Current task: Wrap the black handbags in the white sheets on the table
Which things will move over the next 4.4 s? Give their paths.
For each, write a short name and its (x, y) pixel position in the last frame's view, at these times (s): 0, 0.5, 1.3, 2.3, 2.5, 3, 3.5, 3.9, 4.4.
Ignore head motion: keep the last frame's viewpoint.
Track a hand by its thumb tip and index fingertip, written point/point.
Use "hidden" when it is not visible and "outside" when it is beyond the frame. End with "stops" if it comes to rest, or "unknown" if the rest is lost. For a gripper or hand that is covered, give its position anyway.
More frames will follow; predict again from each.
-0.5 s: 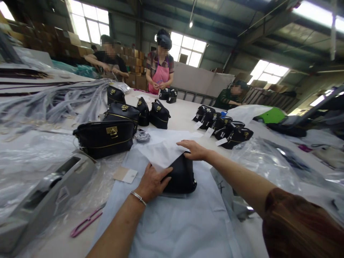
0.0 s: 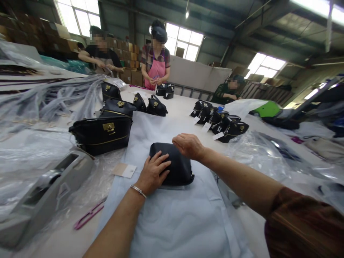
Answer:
white wrapping sheet: (168, 183) (167, 172) (162, 170) (162, 166) (161, 165) (166, 186) (171, 197) (176, 205) (172, 202)
left hand: (167, 170)/(171, 163) (164, 171)/(170, 163) (163, 170)/(170, 162) (162, 170)/(170, 162) (163, 170)/(170, 162) (166, 172)/(171, 163) (158, 178)/(163, 168) (143, 160)/(147, 162) (137, 187)/(141, 190)
right hand: (175, 142)/(173, 142) (177, 128)/(176, 126) (169, 130)/(167, 123) (168, 123)/(168, 125) (168, 123)/(168, 124) (174, 160)/(172, 161) (182, 177)/(180, 179) (186, 176)/(183, 178) (190, 179)/(186, 180)

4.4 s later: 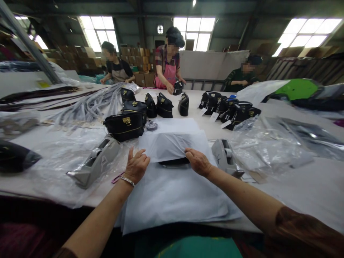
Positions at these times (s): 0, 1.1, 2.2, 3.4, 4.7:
white wrapping sheet: (172, 171) (174, 172) (175, 171) (179, 171) (183, 172)
left hand: (147, 159)/(150, 162) (160, 158)/(157, 158) (179, 159)/(178, 146) (181, 156)/(178, 144) unknown
right hand: (188, 156)/(185, 158) (192, 158)/(188, 160) (172, 146)/(172, 139) (197, 158)/(196, 155) (200, 205)/(195, 207)

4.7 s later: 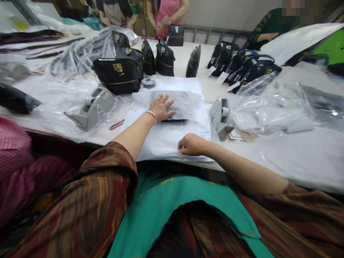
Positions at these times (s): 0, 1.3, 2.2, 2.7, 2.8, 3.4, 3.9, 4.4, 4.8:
white wrapping sheet: (173, 125) (172, 122) (167, 114) (160, 110) (158, 109) (160, 108) (161, 107) (169, 107) (172, 108)
right hand: (183, 150)/(179, 151) (194, 123)/(191, 124) (172, 91)/(173, 93) (171, 95)/(171, 95) (171, 95)/(172, 95) (171, 95)/(172, 95) (171, 94)/(173, 94) (190, 91)/(193, 90) (188, 97)/(190, 102)

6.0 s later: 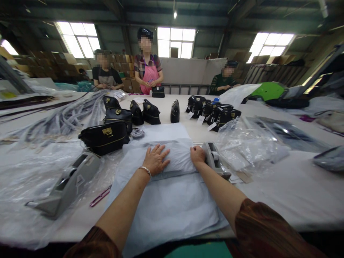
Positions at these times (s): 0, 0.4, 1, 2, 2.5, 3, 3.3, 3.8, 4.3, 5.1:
white wrapping sheet: (169, 159) (170, 160) (169, 160) (156, 163) (158, 161) (157, 157) (164, 160) (162, 158) (164, 157) (167, 159)
strip of clear tape: hidden hidden hidden hidden hidden hidden hidden hidden (225, 170) (207, 185)
left hand: (169, 160)/(169, 150) (169, 161)/(169, 151) (169, 160)/(169, 151) (154, 154)/(156, 145) (159, 160)/(160, 152) (158, 162)/(159, 151) (159, 161)/(159, 152) stops
right hand: (192, 148)/(192, 150) (193, 147)/(193, 148) (190, 138)/(190, 141) (157, 163)/(160, 151) (159, 163)/(160, 152) (164, 156)/(168, 146) (175, 161)/(176, 159) (233, 162)/(232, 165) (226, 169)/(227, 169) (213, 187)/(207, 181)

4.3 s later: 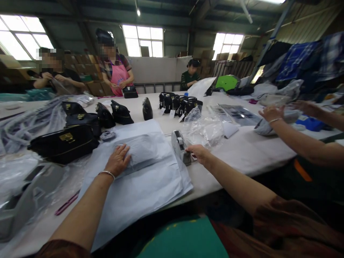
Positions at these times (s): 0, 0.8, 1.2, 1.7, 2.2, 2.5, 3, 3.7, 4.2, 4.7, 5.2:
white wrapping sheet: (134, 153) (138, 154) (134, 155) (134, 154) (136, 154) (136, 154) (136, 154) (136, 155) (133, 155) (128, 156) (129, 157)
strip of clear tape: (185, 151) (169, 166) (135, 143) (136, 141) (136, 140) (137, 141) (139, 140) (137, 140) (133, 141) hidden hidden
left hand: (130, 156)/(129, 148) (130, 156)/(129, 148) (130, 156)/(130, 148) (130, 155)/(130, 148) (133, 148)/(133, 146) (134, 149)/(138, 142) (134, 150)/(138, 142) (133, 150)/(138, 142) (133, 149)/(135, 144) (118, 153)/(117, 145) (118, 152)/(118, 144)
right hand: (186, 150)/(187, 150) (173, 165)/(170, 163) (137, 145)/(135, 141) (140, 142)/(138, 140) (140, 142)/(138, 140) (141, 142)/(138, 140) (143, 141)/(140, 136) (136, 137)/(138, 138) (136, 149)/(135, 142) (136, 150)/(137, 142) (190, 149)/(189, 151)

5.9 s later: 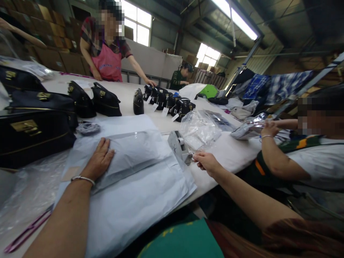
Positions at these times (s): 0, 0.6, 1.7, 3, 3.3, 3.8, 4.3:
white wrapping sheet: (124, 156) (125, 156) (120, 159) (122, 158) (127, 157) (136, 156) (134, 158)
strip of clear tape: (190, 156) (144, 157) (123, 142) (136, 137) (136, 137) hidden hidden
left hand: (113, 150)/(109, 140) (113, 152)/(108, 142) (114, 154)/(118, 147) (112, 152)/(113, 144) (112, 152)/(110, 142) (119, 177)/(118, 176) unknown
right hand: (193, 156)/(194, 158) (147, 164)/(139, 153) unknown

